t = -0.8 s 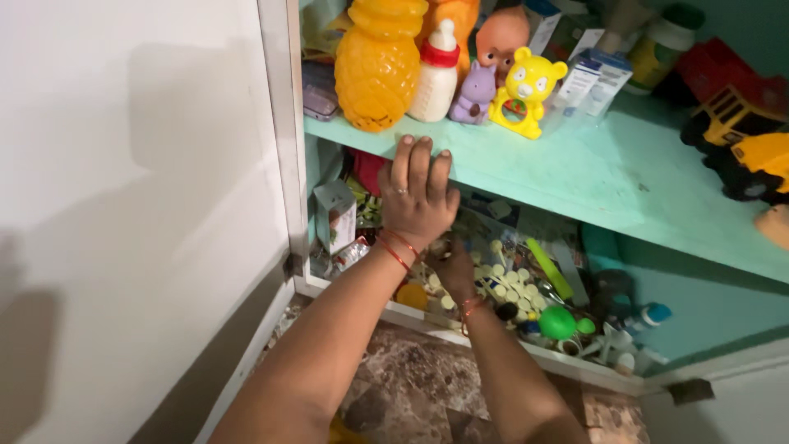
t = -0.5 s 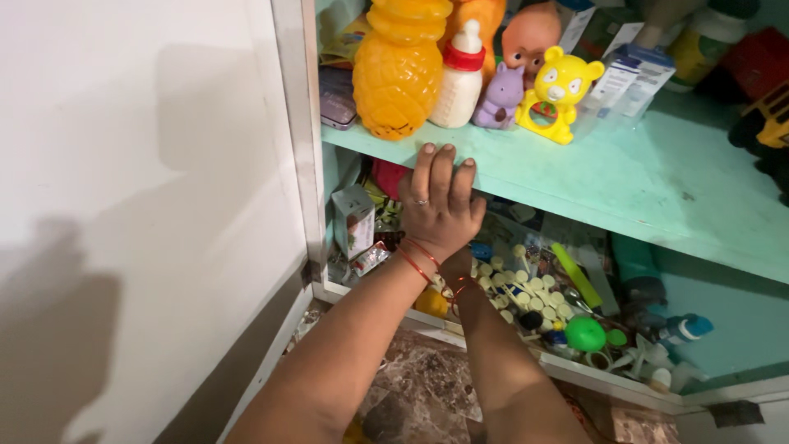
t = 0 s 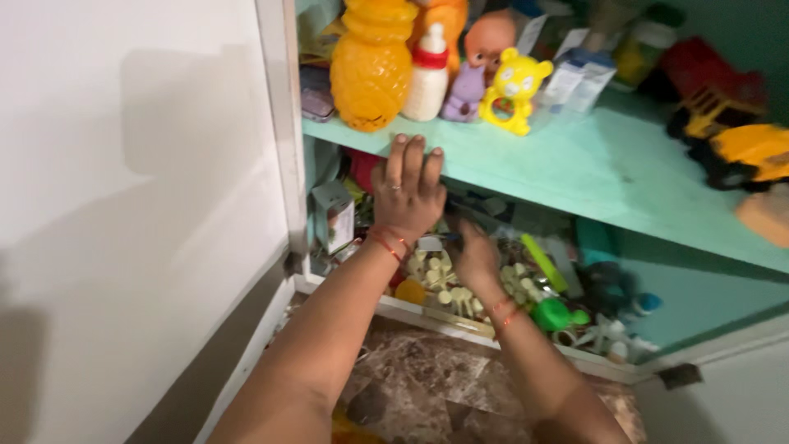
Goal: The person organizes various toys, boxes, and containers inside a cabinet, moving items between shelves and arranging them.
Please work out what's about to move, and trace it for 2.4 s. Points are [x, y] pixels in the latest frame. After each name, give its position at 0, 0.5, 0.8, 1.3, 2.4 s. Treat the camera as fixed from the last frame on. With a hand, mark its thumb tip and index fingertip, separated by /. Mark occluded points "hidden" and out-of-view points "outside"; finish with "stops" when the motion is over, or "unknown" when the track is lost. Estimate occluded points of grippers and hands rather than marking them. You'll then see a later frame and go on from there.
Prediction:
small purple animal toy: [465, 94] [465, 94] [458, 100] [470, 128] hidden
yellow plastic bear rattle: [513, 91] [513, 91] [513, 91] [513, 99] [480, 133]
left hand: [429, 174]/[436, 153] [424, 177]/[434, 150] [422, 181]/[432, 152] [423, 191]/[434, 152] [433, 179]/[432, 156]
right hand: [446, 246]/[455, 234] [478, 104]/[487, 56] [464, 123]/[476, 61] [465, 159]/[489, 117] [403, 257]/[416, 252]

